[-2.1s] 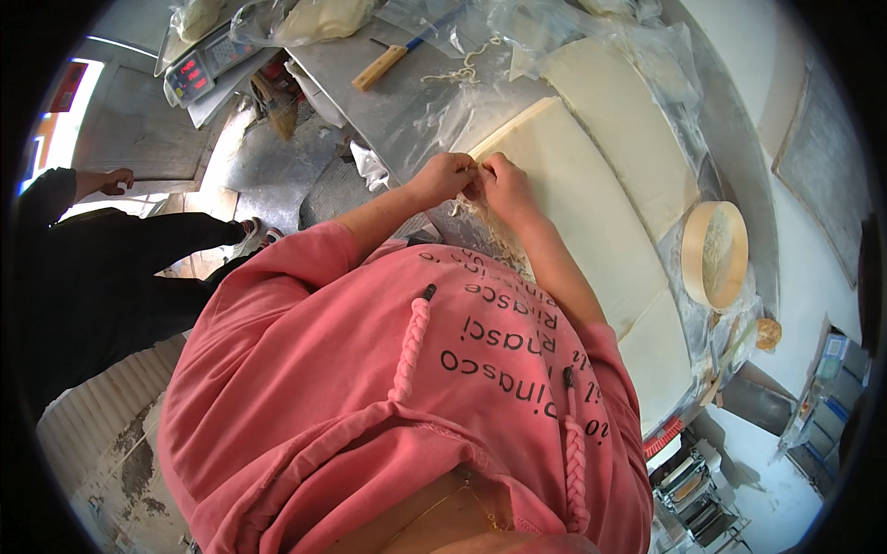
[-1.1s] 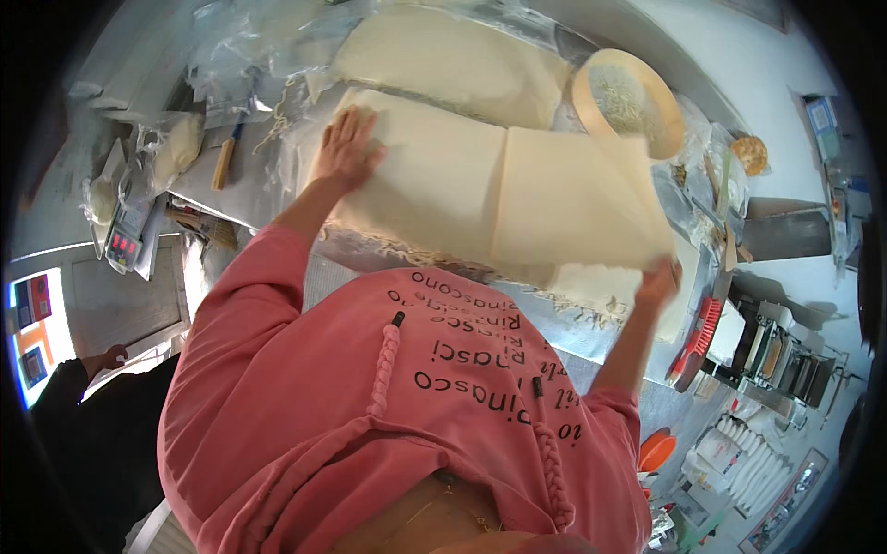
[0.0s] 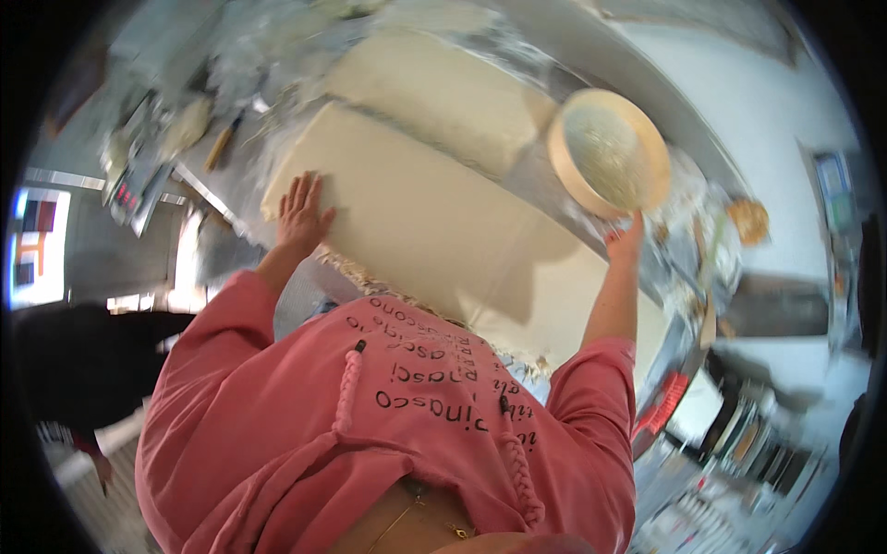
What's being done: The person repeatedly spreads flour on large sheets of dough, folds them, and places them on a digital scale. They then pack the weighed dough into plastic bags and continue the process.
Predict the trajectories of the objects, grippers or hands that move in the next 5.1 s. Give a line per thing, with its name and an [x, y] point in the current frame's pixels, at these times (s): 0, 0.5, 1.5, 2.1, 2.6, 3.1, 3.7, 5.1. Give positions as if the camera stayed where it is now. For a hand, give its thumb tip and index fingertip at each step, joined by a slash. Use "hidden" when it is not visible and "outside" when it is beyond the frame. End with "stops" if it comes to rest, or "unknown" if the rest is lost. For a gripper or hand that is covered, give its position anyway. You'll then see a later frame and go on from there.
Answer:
round wooden flour sieve: [608, 154] [607, 179] [574, 325] [579, 346] [611, 167] [606, 155] stops
large pale dough sheet: [437, 97] [437, 97] [437, 97] [437, 97] [437, 97] [437, 97] [442, 96] [391, 189]
left hand: [328, 212]/[314, 179] [330, 217]/[325, 189] [544, 224]/[551, 217] [544, 287]/[547, 257] [342, 254]/[349, 224] [400, 232]/[412, 193] [319, 251]/[334, 234] [305, 175]/[312, 176]
right hand: [636, 213]/[625, 217] [654, 236]/[641, 238] [594, 394]/[592, 386] [605, 411]/[602, 402] [636, 211]/[633, 223] [574, 284]/[597, 268] [525, 163]/[534, 165] [532, 290]/[532, 291]

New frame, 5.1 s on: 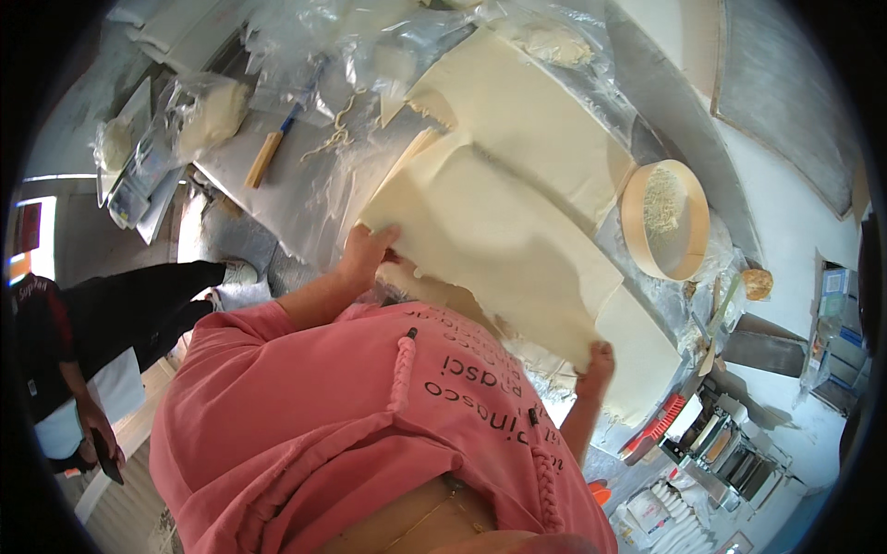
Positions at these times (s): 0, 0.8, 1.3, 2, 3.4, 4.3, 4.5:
round wooden flour sieve: [665, 220] [665, 220] [665, 220] [665, 220] [666, 231] [535, 248] [540, 267]
large pale dough sheet: [496, 249] [462, 257] [495, 275] [552, 301] [561, 296] stops
left hand: [397, 221]/[400, 218] [367, 245]/[373, 246] [366, 241]/[367, 244] [443, 194]/[446, 156] [442, 229]/[425, 191] [331, 177]/[343, 157] [430, 205]/[431, 184]
right hand: [598, 341]/[596, 340] [485, 280]/[487, 273] [460, 204]/[458, 197] [651, 383]/[654, 381] [685, 272]/[673, 267] [587, 295]/[586, 283] [596, 314]/[594, 303]

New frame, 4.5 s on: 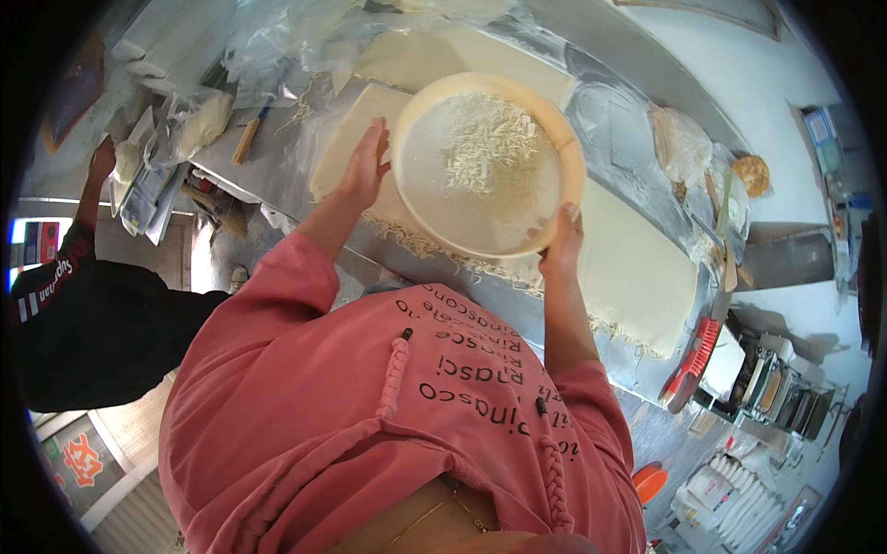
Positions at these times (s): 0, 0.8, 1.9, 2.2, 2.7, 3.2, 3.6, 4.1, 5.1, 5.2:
round wooden flour sieve: [488, 166] [670, 309] [657, 255] [658, 166] [634, 123] stops
large pale dough sheet: [450, 58] [450, 58] [450, 58] [450, 58] [466, 67] [462, 67] [465, 71] [463, 66] [448, 63] [445, 59]
left hand: [368, 125]/[376, 122] [646, 269]/[628, 254] [625, 232]/[611, 216] [547, 145]/[540, 140] [548, 131]/[545, 124] [560, 132]/[552, 129] [543, 118]/[542, 116] [533, 127]/[530, 127] [477, 91]/[474, 90] [486, 80]/[481, 74]
right hand: [567, 207]/[566, 205] [673, 368]/[673, 365] [695, 301]/[702, 292] [691, 220]/[679, 214] [598, 127]/[599, 123] [571, 132]/[567, 132] [560, 146]/[562, 150] [554, 122]/[558, 128] [552, 90]/[545, 96] [547, 65]/[541, 70]

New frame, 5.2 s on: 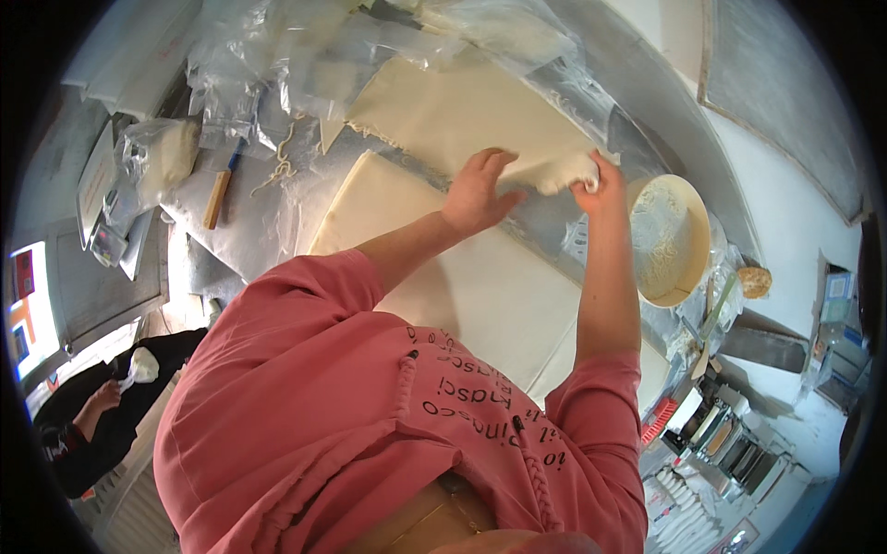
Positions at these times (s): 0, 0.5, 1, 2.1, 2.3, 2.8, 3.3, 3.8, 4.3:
large pale dough sheet: [471, 122] [457, 111] [461, 113] [464, 113] [464, 112] [465, 117] [471, 116] [462, 110] [501, 91]
wrinkled pale dough sheet: hidden hidden hidden [543, 208] [523, 205] [537, 213] [536, 210] [465, 143] [465, 143]
left hand: [519, 174]/[513, 161] [494, 107]/[512, 119] [506, 128]/[524, 141] [495, 139]/[502, 143] [525, 137]/[523, 148] [534, 157]/[529, 159] [542, 163]/[548, 160] [528, 144]/[512, 139] [630, 130]/[633, 126]
right hand: [592, 150]/[582, 151] [563, 154]/[561, 155] [516, 173]/[523, 152] [557, 221]/[559, 224] [541, 184]/[554, 176] [548, 186]/[551, 181] [565, 176]/[567, 175] [560, 180]/[585, 163] [528, 144]/[540, 133]

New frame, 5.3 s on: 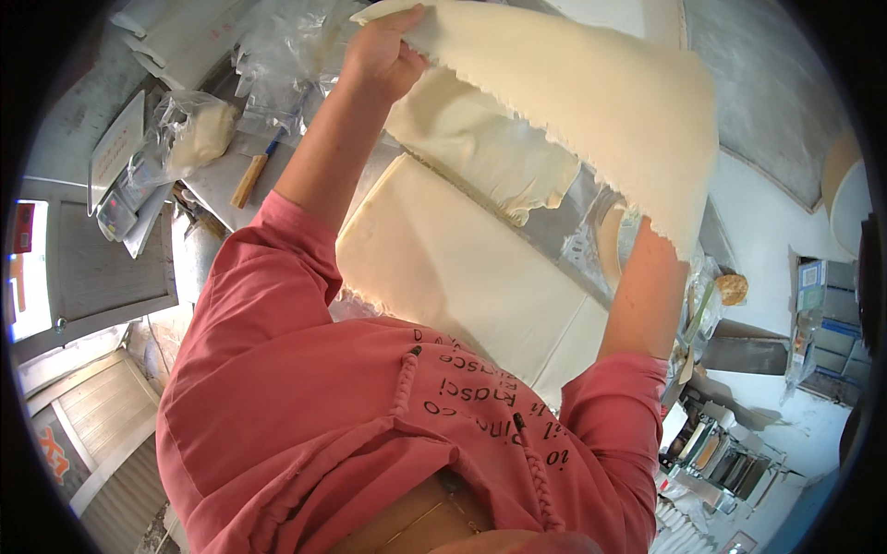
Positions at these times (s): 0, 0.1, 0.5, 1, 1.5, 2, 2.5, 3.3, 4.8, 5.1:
round wooden flour sieve: [619, 249] [619, 249] [619, 249] [619, 249] [619, 249] [619, 249] [619, 249] [619, 249] [621, 218] [634, 234]
large pale dough sheet: [582, 104] [577, 152] [468, 295] [476, 291] [459, 264] [441, 268] [443, 261] [447, 252] [542, 329] [542, 329]
left hand: [421, 7]/[431, 9] [401, 56]/[408, 51] [373, 277]/[375, 270] [372, 258]/[372, 261] [347, 242]/[348, 242] [343, 273]/[347, 267] [354, 267]/[352, 269] [404, 237]/[398, 197] [472, 326]/[486, 292] [407, 300]/[398, 267]
right hand: [693, 105]/[677, 89] [684, 172]/[672, 154] [566, 359]/[572, 353] [573, 359]/[576, 366] [578, 320]/[581, 324] [529, 299]/[533, 296] [362, 262]/[365, 254] [541, 266]/[548, 269] [653, 305]/[647, 301] [656, 290]/[646, 286]

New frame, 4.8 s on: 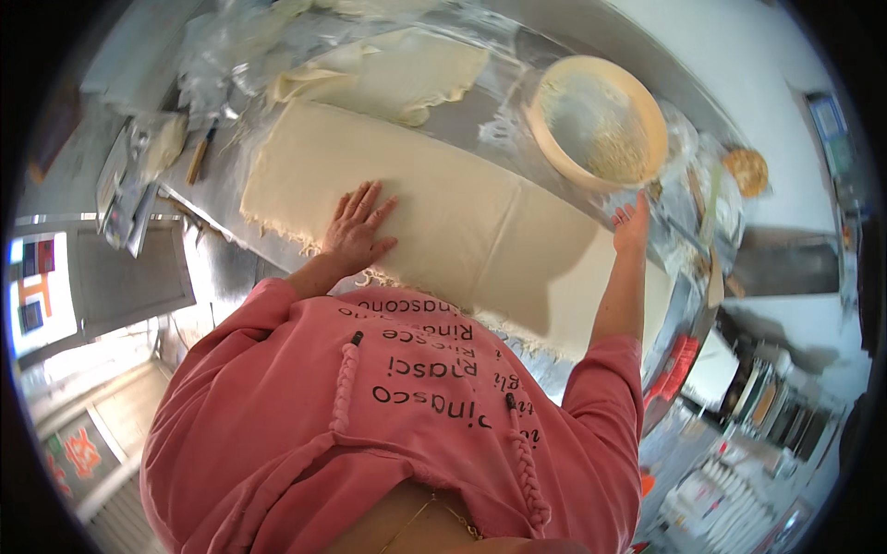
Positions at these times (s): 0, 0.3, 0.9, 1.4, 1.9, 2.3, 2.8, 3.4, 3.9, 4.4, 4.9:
round wooden flour sieve: [597, 123] [613, 137] [364, 141] [480, 216] [634, 359] [574, 291] [433, 179] [449, 204] [633, 326] [640, 348] [641, 285]
left hand: [390, 239]/[393, 197] [320, 222]/[306, 191] [189, 140]/[211, 126] [371, 146]/[393, 126] [588, 269]/[584, 238] [519, 233]/[518, 205] [222, 170]/[240, 152] [306, 135]/[328, 116] [584, 197]/[586, 194] [606, 322]/[613, 284] [598, 252]/[591, 232]
right hand: [646, 203]/[642, 204] [643, 182]/[636, 185] [415, 163]/[423, 161] [562, 298]/[562, 289] [636, 418]/[632, 409] [628, 355]/[625, 345] [510, 215]/[514, 205] [536, 267]/[538, 259] [630, 390]/[630, 383] [655, 323]/[679, 319] [630, 287]/[646, 256]

